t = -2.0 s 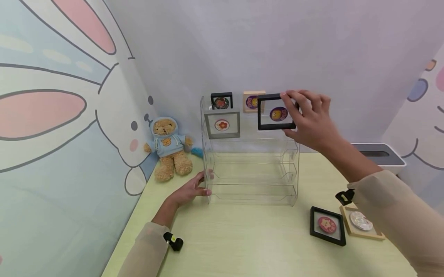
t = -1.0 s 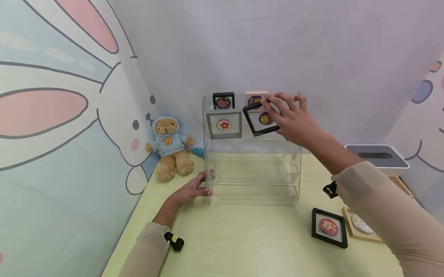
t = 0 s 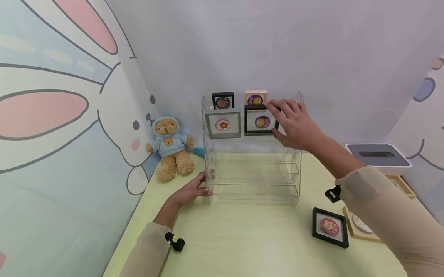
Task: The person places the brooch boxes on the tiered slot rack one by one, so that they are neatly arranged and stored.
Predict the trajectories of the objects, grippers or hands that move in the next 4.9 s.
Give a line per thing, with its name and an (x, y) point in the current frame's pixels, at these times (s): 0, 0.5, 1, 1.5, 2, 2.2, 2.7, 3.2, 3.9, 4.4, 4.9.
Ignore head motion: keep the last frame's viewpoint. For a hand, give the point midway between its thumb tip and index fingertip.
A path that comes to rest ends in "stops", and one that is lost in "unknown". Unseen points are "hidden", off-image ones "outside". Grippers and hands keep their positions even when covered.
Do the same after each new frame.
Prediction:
black frame box with red and yellow star brooch: (330, 227) (330, 227) (330, 227) (330, 227) (330, 227) (330, 227) (330, 226) (330, 227) (333, 197) (331, 173) (304, 154)
right hand: (272, 117) (302, 121) (336, 147) (343, 182) (335, 213) (331, 220) (329, 231) (330, 232) (332, 200) (337, 176) (307, 155)

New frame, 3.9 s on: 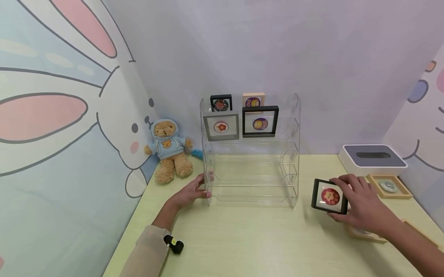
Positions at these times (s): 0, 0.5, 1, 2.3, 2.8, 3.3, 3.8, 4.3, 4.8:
black frame box with red and yellow star brooch: (330, 197) (328, 173) (301, 154) (230, 147) (226, 147) (227, 147) (222, 151) stops
right hand: (330, 201) (334, 176) (305, 156) (233, 143) (229, 147) (229, 148) (228, 152) (228, 149) (236, 150)

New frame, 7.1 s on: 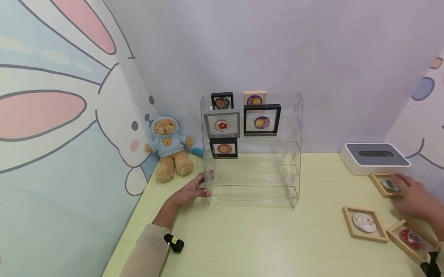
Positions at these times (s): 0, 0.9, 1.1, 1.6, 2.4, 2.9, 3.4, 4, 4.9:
wood-colored frame box with green brooch: (389, 185) (386, 191) (386, 192) (382, 183) (337, 151) (284, 141) (258, 144) (255, 148) (255, 147)

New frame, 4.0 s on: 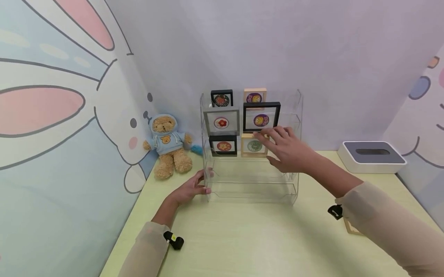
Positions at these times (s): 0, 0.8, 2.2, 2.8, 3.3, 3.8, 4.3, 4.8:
wood-colored frame box with red brooch: (408, 236) (408, 236) hidden (395, 202) (353, 177) (307, 164) (265, 162) (236, 161)
right hand: (262, 148) (357, 189) unknown

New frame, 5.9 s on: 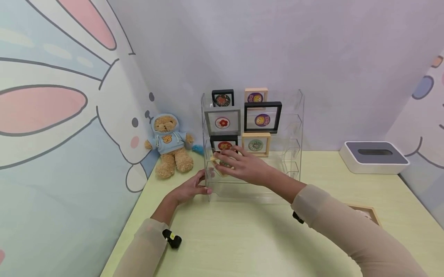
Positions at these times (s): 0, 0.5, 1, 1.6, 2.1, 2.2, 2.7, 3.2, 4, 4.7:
wood-colored frame box with white brooch: (363, 219) (363, 219) (363, 219) (363, 219) (363, 219) (363, 219) (363, 219) (364, 220) (362, 212) (324, 171)
right hand: (225, 169) (227, 175) (226, 177) (232, 172) (283, 175) (297, 180) (345, 209) (362, 223) (367, 217) (330, 175)

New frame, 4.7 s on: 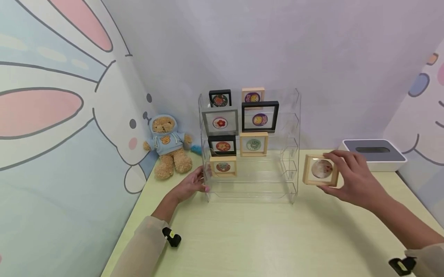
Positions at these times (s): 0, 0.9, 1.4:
wood-colored frame box with white brooch: (321, 170) (264, 161) (256, 163)
right hand: (328, 174) (268, 165) (260, 167)

